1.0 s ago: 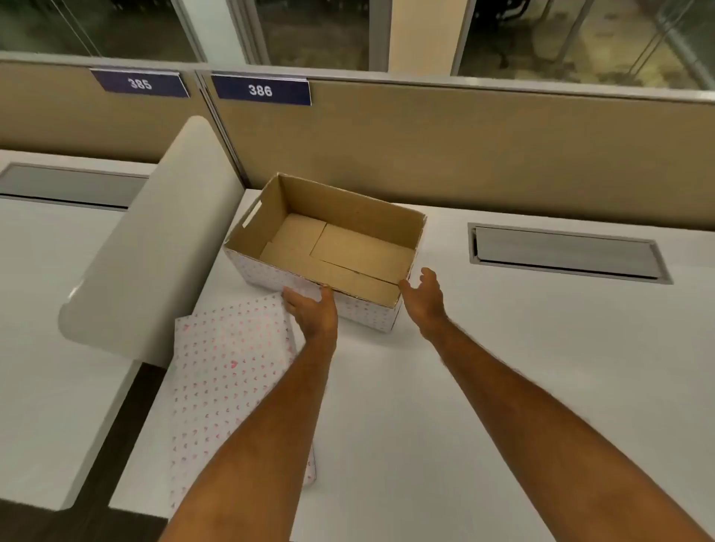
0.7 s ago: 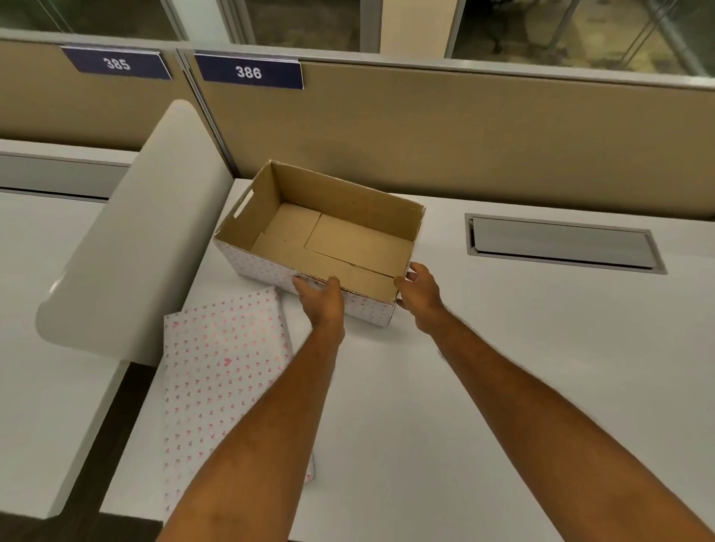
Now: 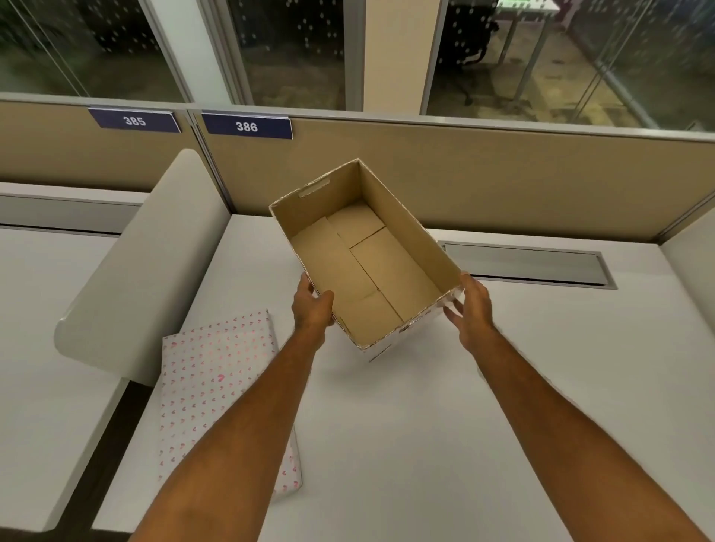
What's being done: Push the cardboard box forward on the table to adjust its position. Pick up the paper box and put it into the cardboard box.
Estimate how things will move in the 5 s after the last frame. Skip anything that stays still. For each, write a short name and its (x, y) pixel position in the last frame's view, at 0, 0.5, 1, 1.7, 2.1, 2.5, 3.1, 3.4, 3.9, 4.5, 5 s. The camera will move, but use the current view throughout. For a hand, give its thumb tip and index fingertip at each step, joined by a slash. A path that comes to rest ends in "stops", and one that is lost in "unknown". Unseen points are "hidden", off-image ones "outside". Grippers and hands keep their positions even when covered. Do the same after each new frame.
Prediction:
open cardboard box with patterned sides: (366, 257) (421, 296) (453, 364) stops
white box lid with pink hearts: (221, 402) (221, 402) (221, 402) (221, 402) (221, 402) (221, 402) (230, 408) (233, 406) (236, 390) (347, 293) (454, 332)
left hand: (328, 293)/(312, 272) (371, 312)/(351, 285) (402, 366)/(388, 335) (396, 365)/(389, 343) (361, 360)/(350, 342) (248, 390)/(239, 373) (167, 460)/(144, 460) (175, 458)/(157, 462) (171, 440)/(163, 441) (282, 329)/(279, 321) (404, 351)/(398, 348)
right hand: (461, 276)/(465, 281) (495, 335)/(491, 324) (523, 396)/(517, 376) (519, 397)/(518, 379) (475, 375)/(495, 347) (346, 370)/(357, 338) (262, 436)/(283, 408) (267, 436)/(279, 420) (278, 411)/(283, 391) (410, 342)/(414, 323) (535, 385)/(528, 368)

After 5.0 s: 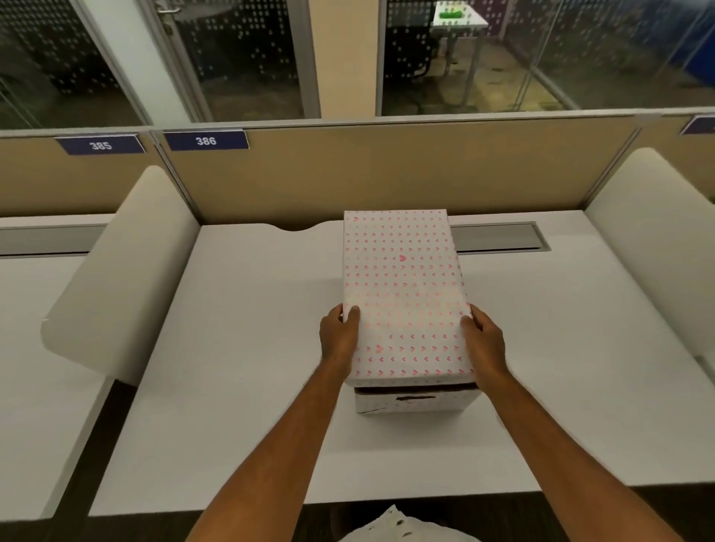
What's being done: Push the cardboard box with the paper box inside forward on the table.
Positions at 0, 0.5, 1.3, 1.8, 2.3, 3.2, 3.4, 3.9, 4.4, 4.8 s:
open cardboard box with patterned sides: (411, 398) (411, 398) (411, 398) (411, 398) (411, 398) (411, 398) (402, 402) (461, 378) (569, 316) (594, 304)
white box lid with pink hearts: (404, 293) (407, 310) (408, 314) (408, 313) (406, 314) (402, 312) (403, 312) (457, 291) (555, 242) (581, 235)
left hand: (356, 306)/(354, 307) (362, 324)/(357, 325) (359, 295)/(359, 301) (355, 282)/(353, 288) (356, 233)/(355, 235) (359, 274)/(353, 273) (363, 295)/(356, 293) (433, 270)/(420, 270) (529, 226)/(516, 226) (560, 215)/(546, 217)
right hand: (466, 317)/(462, 307) (467, 326)/(468, 320) (464, 304)/(459, 304) (459, 294)/(456, 292) (454, 290)/(452, 288) (452, 293)/(451, 296) (452, 293)/(448, 305) (519, 270)/(512, 282) (618, 215)/(608, 228) (642, 210)/(632, 224)

